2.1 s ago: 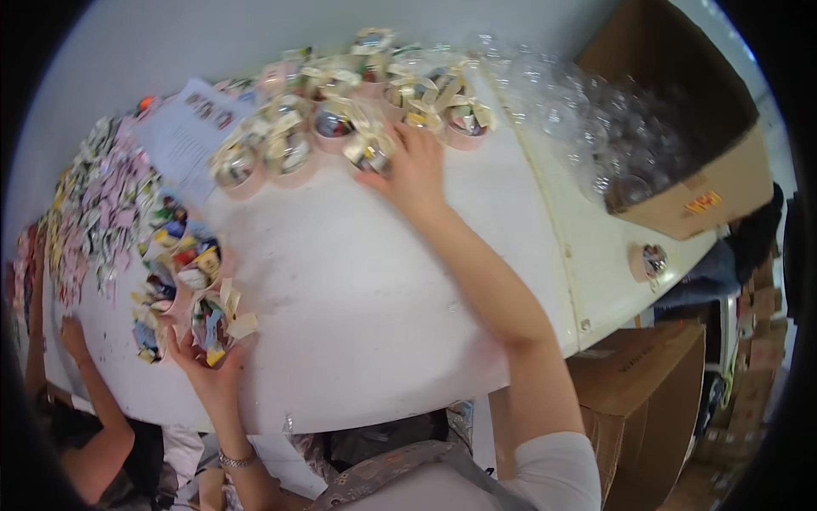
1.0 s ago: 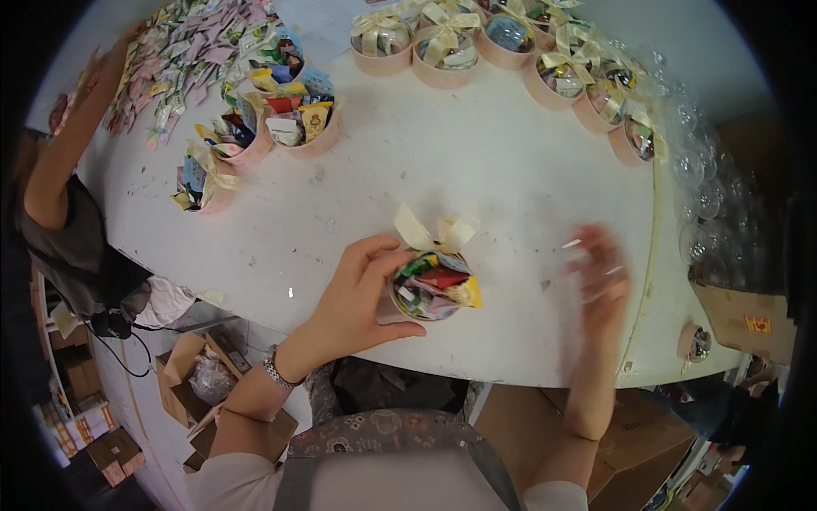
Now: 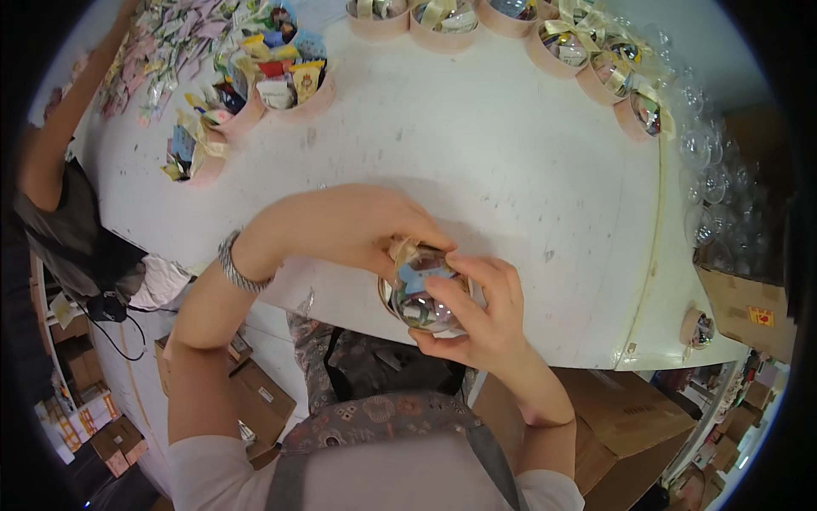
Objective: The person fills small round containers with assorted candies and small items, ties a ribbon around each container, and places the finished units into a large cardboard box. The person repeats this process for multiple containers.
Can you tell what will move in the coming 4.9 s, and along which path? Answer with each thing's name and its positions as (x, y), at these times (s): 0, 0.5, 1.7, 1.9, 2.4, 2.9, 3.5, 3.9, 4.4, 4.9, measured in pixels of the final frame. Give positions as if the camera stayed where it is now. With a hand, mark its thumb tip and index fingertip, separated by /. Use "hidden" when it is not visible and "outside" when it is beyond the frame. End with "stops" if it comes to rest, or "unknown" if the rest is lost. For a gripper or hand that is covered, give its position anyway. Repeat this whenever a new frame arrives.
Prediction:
round pink candy container with ribbon: (425, 291) (420, 289) (406, 286) (400, 292) (415, 289) (412, 288) (418, 294) (418, 289) (410, 286) (389, 269)
clear plastic dome lid: (429, 293) (423, 291) (409, 288) (402, 295) (420, 290) (413, 289) (420, 296) (417, 290) (410, 287) (387, 271)
left hand: (388, 289)/(450, 247) (384, 267)/(385, 247) (375, 270)/(376, 265) (367, 263)/(386, 248) (411, 325)/(407, 238) (416, 308)/(408, 226) (406, 323)/(410, 235) (392, 252)/(394, 246) (403, 249)/(410, 235) (379, 227)/(385, 214)
right hand: (426, 319)/(429, 281) (431, 324)/(428, 283) (415, 325)/(410, 266) (409, 329)/(391, 286) (406, 328)/(421, 248) (397, 312)/(404, 239) (407, 316)/(411, 256) (399, 319)/(410, 257) (408, 324)/(424, 216) (372, 320)/(414, 213)

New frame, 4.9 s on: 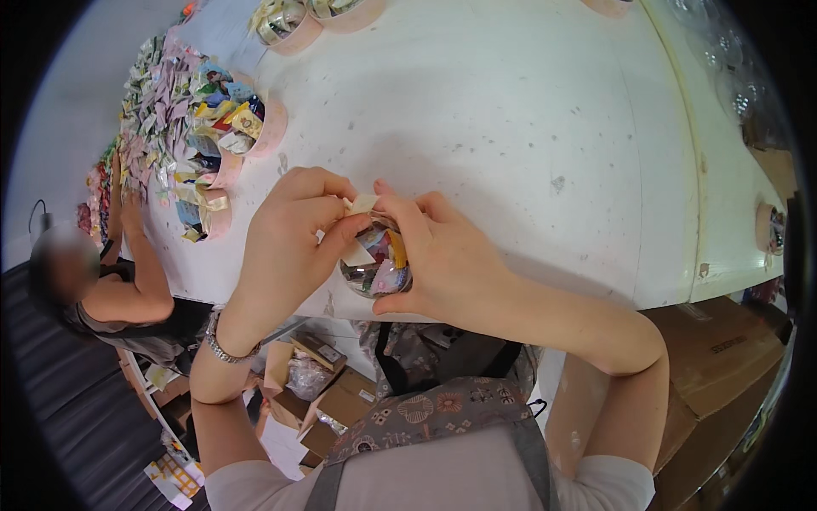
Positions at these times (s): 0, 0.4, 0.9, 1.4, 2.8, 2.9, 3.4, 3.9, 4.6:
round pink candy container with ribbon: (377, 257) (359, 250) (371, 276) (384, 278) (372, 277) (370, 276) (377, 275) (378, 275) (367, 279)
clear plastic dome lid: (377, 259) (359, 252) (369, 277) (382, 280) (371, 279) (368, 277) (376, 276) (378, 279) (365, 283)
left hand: (352, 222)/(354, 207) (344, 199)/(345, 194) (360, 204)/(365, 203) (359, 234)/(362, 208) (326, 315)/(304, 213) (315, 303)/(278, 205) (382, 315)/(337, 239) (379, 318)/(340, 243) (398, 319)/(351, 241)
right hand: (383, 309)/(380, 195) (372, 283)/(373, 184) (393, 319)/(350, 269) (409, 318)/(371, 250) (397, 309)/(361, 235) (395, 313)/(356, 237) (387, 305)/(358, 240) (388, 316)/(370, 271) (393, 306)/(366, 197)

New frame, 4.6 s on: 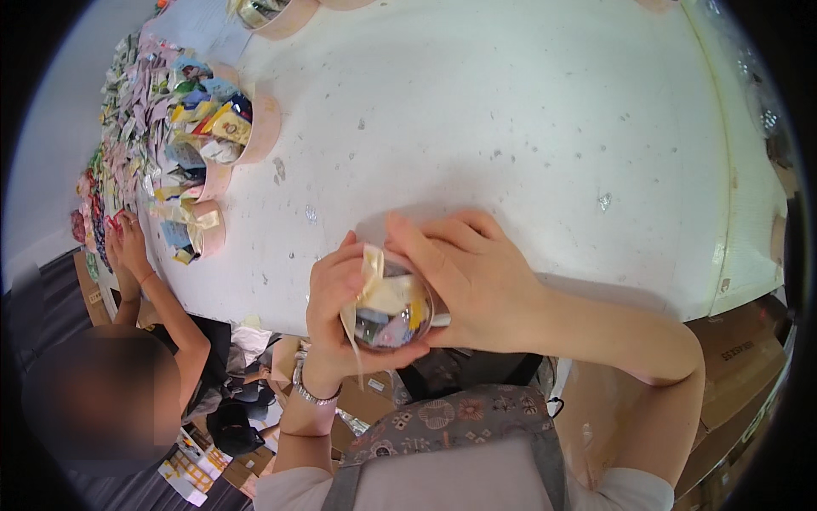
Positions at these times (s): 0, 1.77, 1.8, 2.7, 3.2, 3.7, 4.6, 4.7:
round pink candy container with ribbon: (389, 304) (382, 313) (377, 316) (376, 305) outside outside stops
round pink candy container with ribbon: (240, 128) (240, 128) (240, 128) (240, 128) (236, 132) (315, 156) (334, 161) (342, 150)
clear plastic dome lid: (388, 309) (386, 315) (382, 317) (383, 301) outside outside stops
left hand: (427, 346)/(372, 269) (408, 355)/(351, 272) (408, 351)/(358, 273) (417, 321)/(364, 272) (286, 153)/(207, 155) (368, 181)/(255, 153) (374, 199)/(282, 146) (379, 194)/(289, 139)
right hand: (419, 331)/(390, 218) (431, 342)/(398, 275) (430, 342)/(400, 280) (447, 319)/(420, 284) (469, 14)/outside unknown

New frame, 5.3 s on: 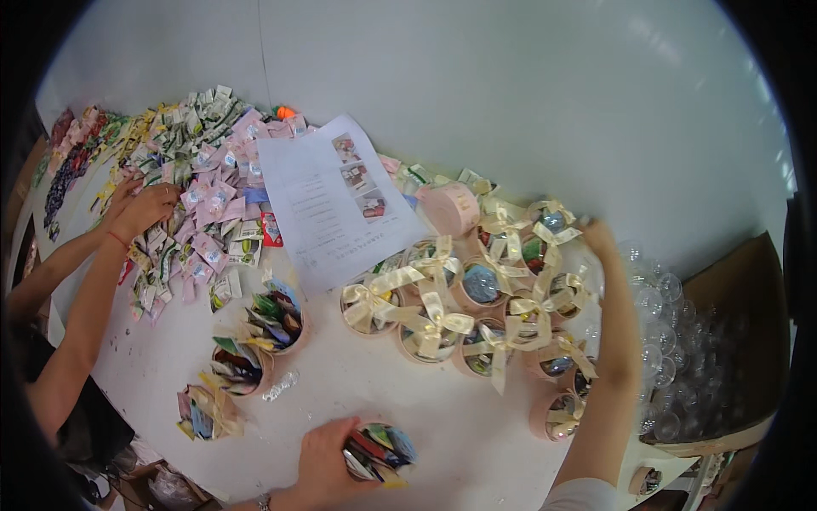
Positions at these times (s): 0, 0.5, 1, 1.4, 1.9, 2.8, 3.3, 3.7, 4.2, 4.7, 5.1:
round pink candy container with ribbon: (379, 454) (396, 455) (398, 453) (379, 439) (332, 414) (338, 421) (341, 425) (399, 438) (438, 481) outside outside
printed white paper sheet: (334, 202) (334, 202) (340, 198) (508, 111) (690, 500) (685, 457) (694, 480) (694, 480) (694, 480) hidden hidden
clear plastic dome lid: hidden hidden hidden hidden hidden hidden hidden hidden (581, 355) (497, 487) (506, 505)
left hand: (380, 476)/(354, 419) (391, 479)/(371, 422) (394, 479)/(369, 423) (391, 463)/(364, 414) (354, 431)/(318, 378) (376, 428)/(336, 389) (360, 445)/(299, 395) (406, 461)/(379, 423) (428, 504)/(427, 462) outside/(442, 500) outside
right hand: (578, 225)/(585, 221) (493, 193)/(496, 174) (368, 188)/(396, 174) (548, 116)/(564, 98) outside (676, 462)/(671, 464) (705, 485)/(706, 483) (610, 322)/(637, 310) (600, 354)/(592, 340) (496, 477)/(498, 472) (497, 508)/(525, 472)

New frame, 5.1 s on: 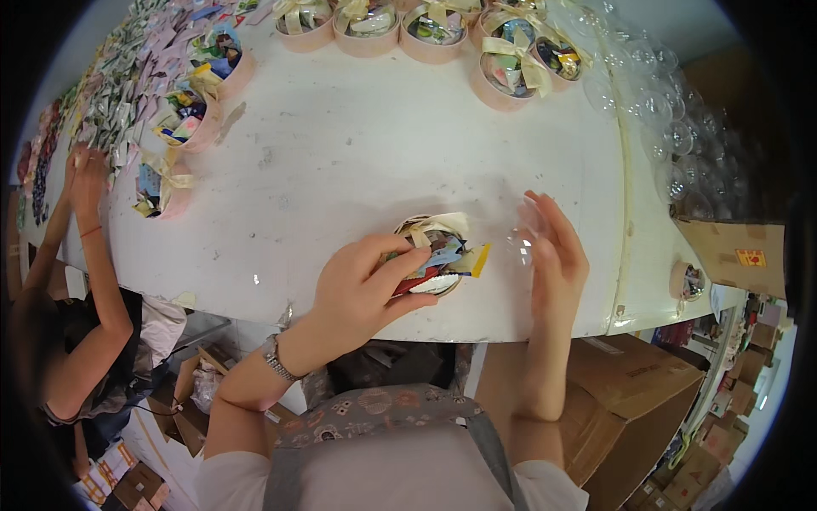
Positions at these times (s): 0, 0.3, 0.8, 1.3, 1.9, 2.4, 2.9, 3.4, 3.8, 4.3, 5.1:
round pink candy container with ribbon: (431, 257) (433, 270) (443, 291) (448, 301) (438, 310) (414, 313) (422, 312) (412, 299) (391, 281) (390, 272) (394, 273)
clear plastic dome lid: (525, 243) (440, 287) (445, 296) (450, 304) (438, 316) (416, 319) (423, 317) (413, 301) (388, 284) (387, 276) (393, 275)
left hand: (426, 304)/(422, 256) (396, 294)/(409, 245) (403, 297)/(410, 245) (436, 262)/(447, 254) (420, 278)/(420, 270) (391, 290)/(386, 261) (376, 324)/(372, 287) (400, 291)/(396, 216) (419, 322)/(415, 221) (412, 316)/(409, 198) (408, 312)/(399, 206)
right hand: (512, 241)/(538, 193) (424, 321)/(452, 256) (426, 327)/(444, 283) (436, 334)/(444, 299) (441, 344)/(436, 323) (431, 350)/(417, 329) (425, 349)/(412, 326) (402, 340)/(412, 286) (402, 350)/(438, 238) (410, 316)/(424, 238) (419, 314)/(437, 269)

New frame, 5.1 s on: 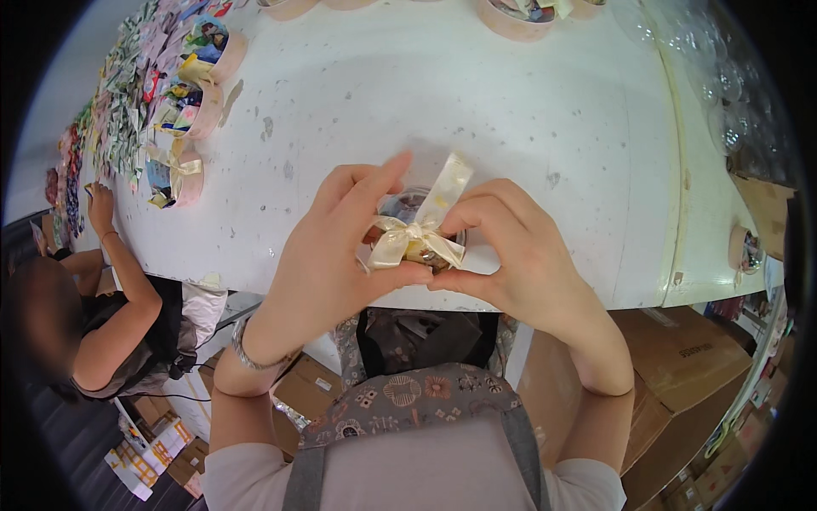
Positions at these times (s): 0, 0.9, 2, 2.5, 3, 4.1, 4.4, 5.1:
round pink candy container with ribbon: (419, 235) (424, 250) (457, 262) (436, 240) (392, 33) stops
round pink candy container with ribbon: (175, 178) (175, 178) (175, 178) (175, 178) (254, 200) (463, 233) stops
clear plastic dome lid: (419, 238) (423, 253) (455, 264) (432, 244) (390, 26) stops
clear plastic dome lid: hidden hidden hidden hidden (663, 32) (464, 238) stops
left hand: (425, 280)/(404, 158) (430, 297)/(429, 197) (438, 302)/(419, 208) (348, 261)/(249, 170) (271, 258)/(189, 189) (400, 248)/(413, 222) (378, 200)/(380, 152) (419, 231)/(444, 206)
right hand: (440, 283)/(454, 229) (457, 271)/(443, 206) (463, 307)/(455, 216) (442, 294)/(427, 187) (647, 34)/(669, 17) (455, 287)/(462, 224) (448, 275)/(459, 227) (451, 282)/(461, 230)

